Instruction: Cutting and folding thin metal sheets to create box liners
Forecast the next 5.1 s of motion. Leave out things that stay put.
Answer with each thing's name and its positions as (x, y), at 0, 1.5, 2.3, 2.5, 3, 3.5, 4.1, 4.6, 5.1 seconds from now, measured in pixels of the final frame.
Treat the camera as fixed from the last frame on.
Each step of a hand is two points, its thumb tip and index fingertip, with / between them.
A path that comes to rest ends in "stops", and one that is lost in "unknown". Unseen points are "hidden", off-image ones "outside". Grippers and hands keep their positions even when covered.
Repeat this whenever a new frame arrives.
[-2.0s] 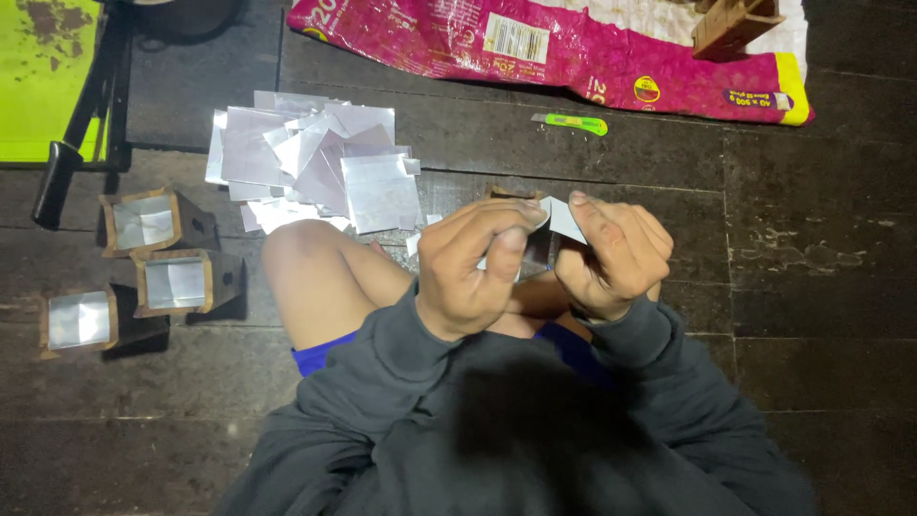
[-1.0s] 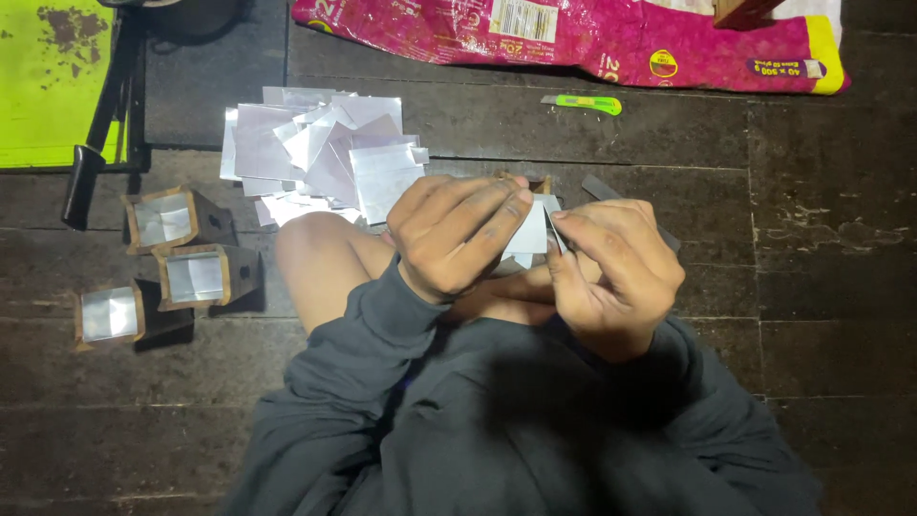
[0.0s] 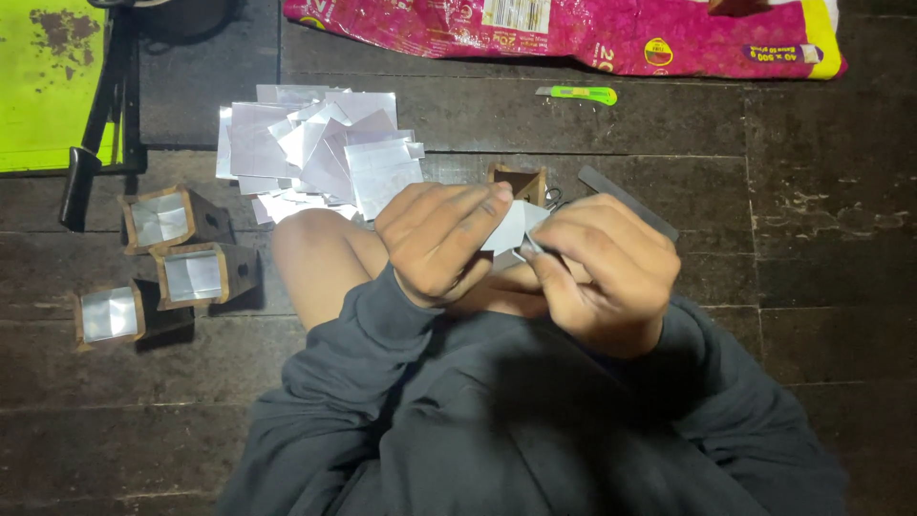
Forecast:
folded metal sheet liner: (516, 229) (532, 229) (558, 220) (557, 223) (549, 218) (550, 218) (535, 218) (539, 218) (530, 230)
left hand: (494, 269)/(512, 197) (504, 226)/(525, 213) (546, 221)/(545, 209) (544, 218)/(550, 200) (534, 214)/(540, 201) (539, 223)/(545, 216) (500, 234)/(515, 196) (519, 229)/(538, 190) (511, 260)/(536, 204)
right hand: (529, 231)/(534, 240) (567, 228)/(549, 213) (558, 240)/(574, 195) (551, 249)/(569, 198) (549, 235)/(562, 194) (546, 226)/(559, 194) (546, 225)/(564, 191) (551, 221)/(557, 207) (537, 228)/(539, 242)

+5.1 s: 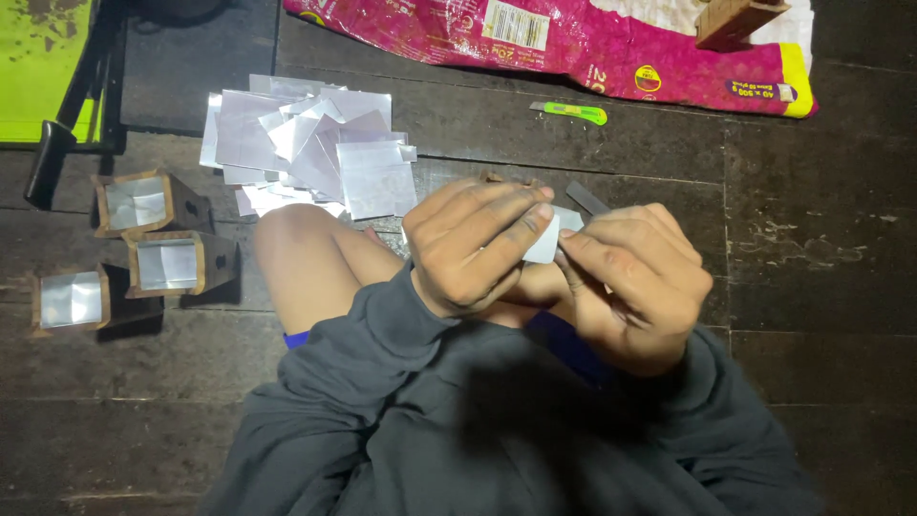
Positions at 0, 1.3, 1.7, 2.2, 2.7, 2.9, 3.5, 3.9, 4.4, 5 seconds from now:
folded metal sheet liner: (547, 234) (547, 211) (556, 198) (555, 227) (546, 197) (570, 192) (565, 206) (548, 211) (536, 212) (519, 203)
left hand: (529, 261)/(553, 209) (528, 224)/(539, 183) (521, 214)/(533, 173) (530, 219)/(543, 189) (505, 191)/(497, 147) (552, 206)/(563, 174) (551, 212)/(557, 184) (537, 206)/(542, 190) (524, 203)/(535, 194) (508, 207)/(515, 201)
right hand: (555, 232)/(554, 246) (547, 244)/(557, 241) (635, 272)/(633, 229) (590, 238)/(584, 199) (583, 205)/(599, 163) (578, 198)/(587, 158) (570, 214)/(583, 177) (550, 230)/(567, 186) (533, 209)/(542, 183) (520, 200)/(522, 177)

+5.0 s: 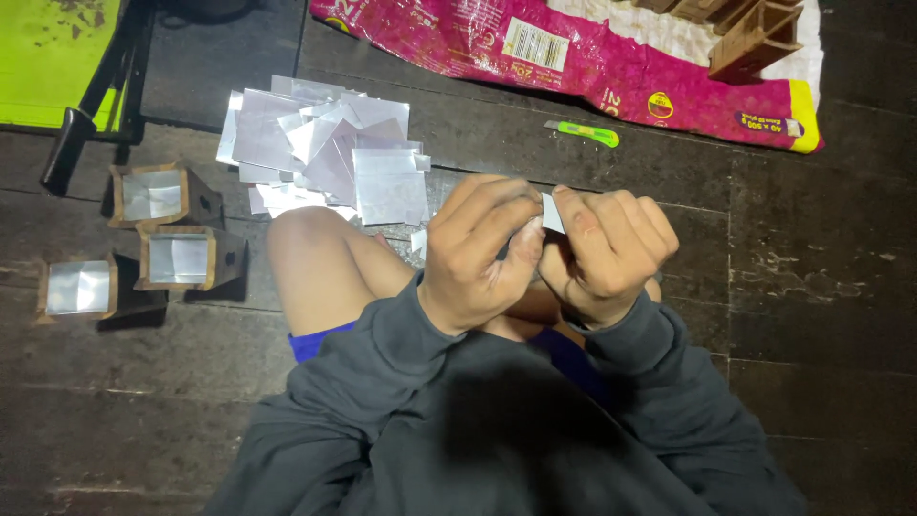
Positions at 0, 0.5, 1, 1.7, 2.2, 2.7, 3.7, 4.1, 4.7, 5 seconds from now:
folded metal sheet liner: (549, 214) (551, 213) (562, 230) (555, 235) (531, 243) (522, 239) (540, 216) (585, 242) (609, 241) (600, 247)
left hand: (540, 217)/(545, 211) (544, 218)/(547, 216) (543, 224)/(558, 197) (562, 230)/(555, 216) (547, 241)/(535, 224) (522, 254)/(528, 216) (518, 244)/(533, 189) (623, 271)/(550, 202) (598, 258)/(605, 217) (592, 248)/(599, 219)
right hand: (549, 211)/(552, 189) (556, 209)/(554, 190) (588, 216)/(571, 196) (570, 233)/(569, 224) (546, 238)/(541, 239) (542, 241)/(535, 240) (611, 271)/(593, 259) (616, 245)/(640, 210) (606, 264)/(637, 220) (614, 258)/(623, 229)

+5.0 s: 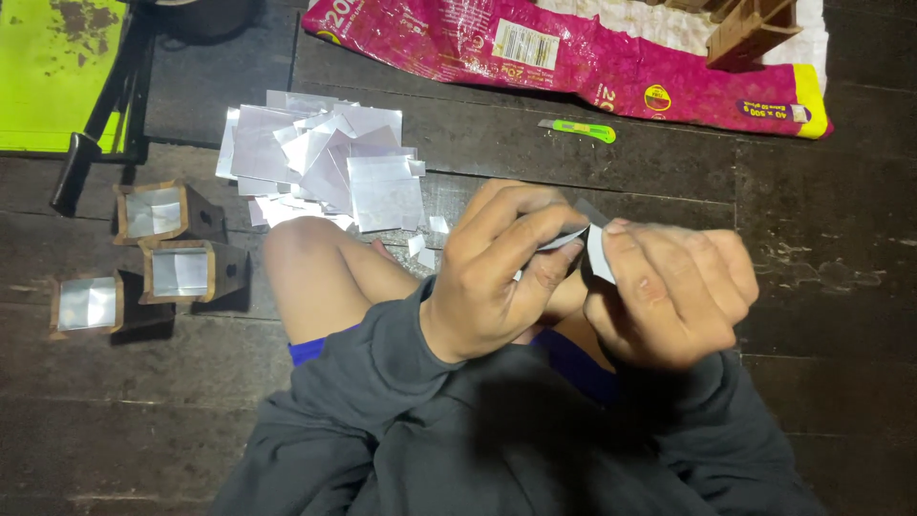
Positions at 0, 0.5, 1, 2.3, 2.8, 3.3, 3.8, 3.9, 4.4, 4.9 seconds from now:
folded metal sheet liner: (585, 248) (576, 244) (578, 246) (555, 237) (557, 245) (551, 248) (547, 242) (546, 242) (548, 270) (561, 290)
left hand: (575, 250)/(579, 221) (576, 255)/(575, 223) (569, 252)/(572, 224) (549, 257)/(553, 249) (544, 246)/(554, 244) (548, 248)/(550, 247) (544, 245)/(545, 211) (541, 242)/(545, 212) (549, 282)/(536, 242) (553, 273)/(566, 274)
right hand: (602, 258)/(608, 229) (595, 251)/(607, 221) (596, 251)/(606, 225) (558, 239)/(559, 222) (562, 244)/(560, 230) (564, 247)/(558, 234) (568, 238)/(565, 227) (565, 239)/(563, 229) (558, 278)/(572, 257) (567, 282)/(576, 277)

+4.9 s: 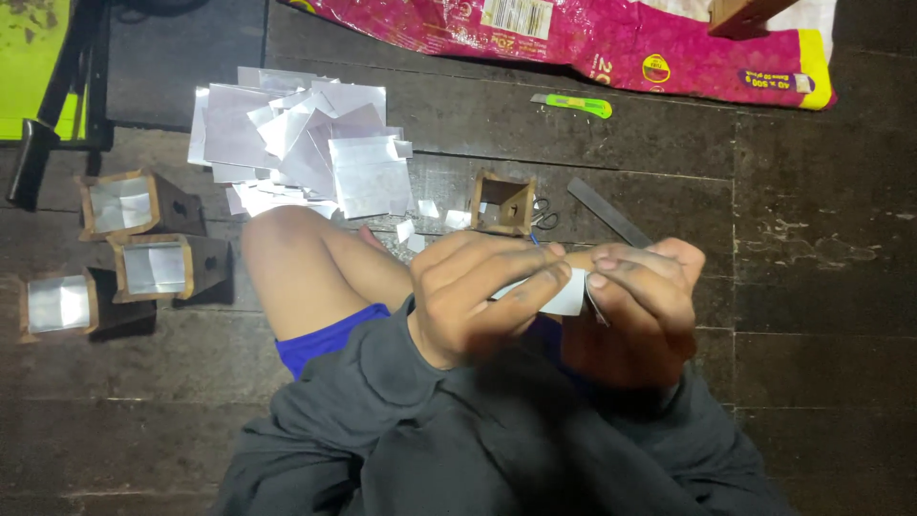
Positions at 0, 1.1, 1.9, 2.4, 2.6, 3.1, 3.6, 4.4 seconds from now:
folded metal sheet liner: (563, 292) (525, 247) (503, 234) (507, 313) (536, 276) (630, 231) (596, 229) (491, 213)
open wooden box: (503, 204) (503, 204) (503, 204) (503, 204) (503, 204) (501, 190) (486, 192) (472, 206)
left hand: (555, 279)/(569, 277) (470, 217)/(492, 183) (445, 199)/(503, 184) (502, 275)/(514, 290) (500, 238)/(498, 240) (492, 234)/(478, 170) (486, 238)/(457, 178) (486, 246)/(460, 213)
right hand: (569, 282)/(578, 277) (583, 212)/(580, 242) (499, 296)/(531, 217) (502, 342)/(515, 276) (532, 304)/(562, 250) (621, 260)/(645, 220) (572, 268)/(620, 216) (502, 247)/(497, 191)

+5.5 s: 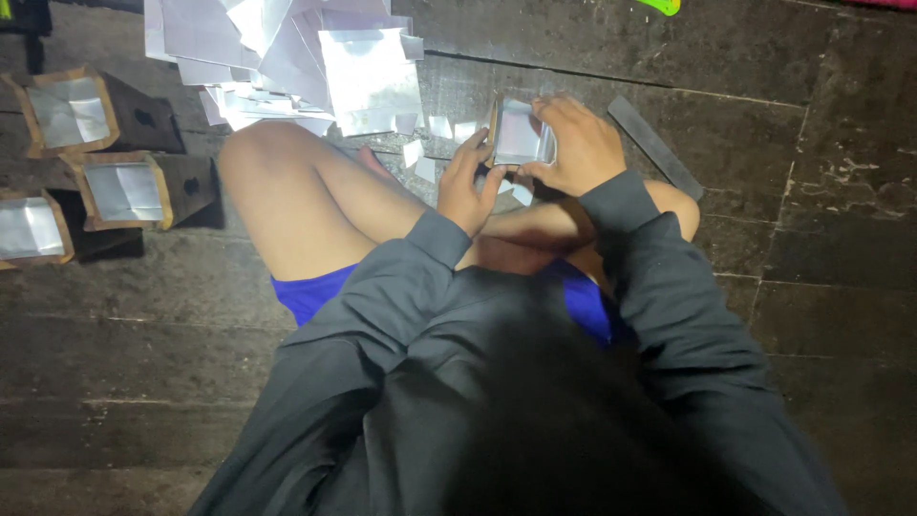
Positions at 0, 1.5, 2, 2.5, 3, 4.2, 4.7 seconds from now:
folded metal sheet liner: (521, 133) (525, 138) (525, 138) (560, 109) (544, 152) (487, 186) (471, 176)
left hand: (500, 171)/(492, 152) (503, 176)/(491, 166) (494, 122)/(502, 96) (466, 101)/(489, 75) (518, 124)/(544, 81) (456, 132)/(519, 108) (433, 119)/(502, 97)
right hand: (529, 169)/(536, 110) (527, 179)/(530, 120) (527, 177)/(534, 113) (536, 148)/(597, 74) (516, 220)/(582, 146) (597, 149)/(605, 130) (591, 128)/(608, 117)

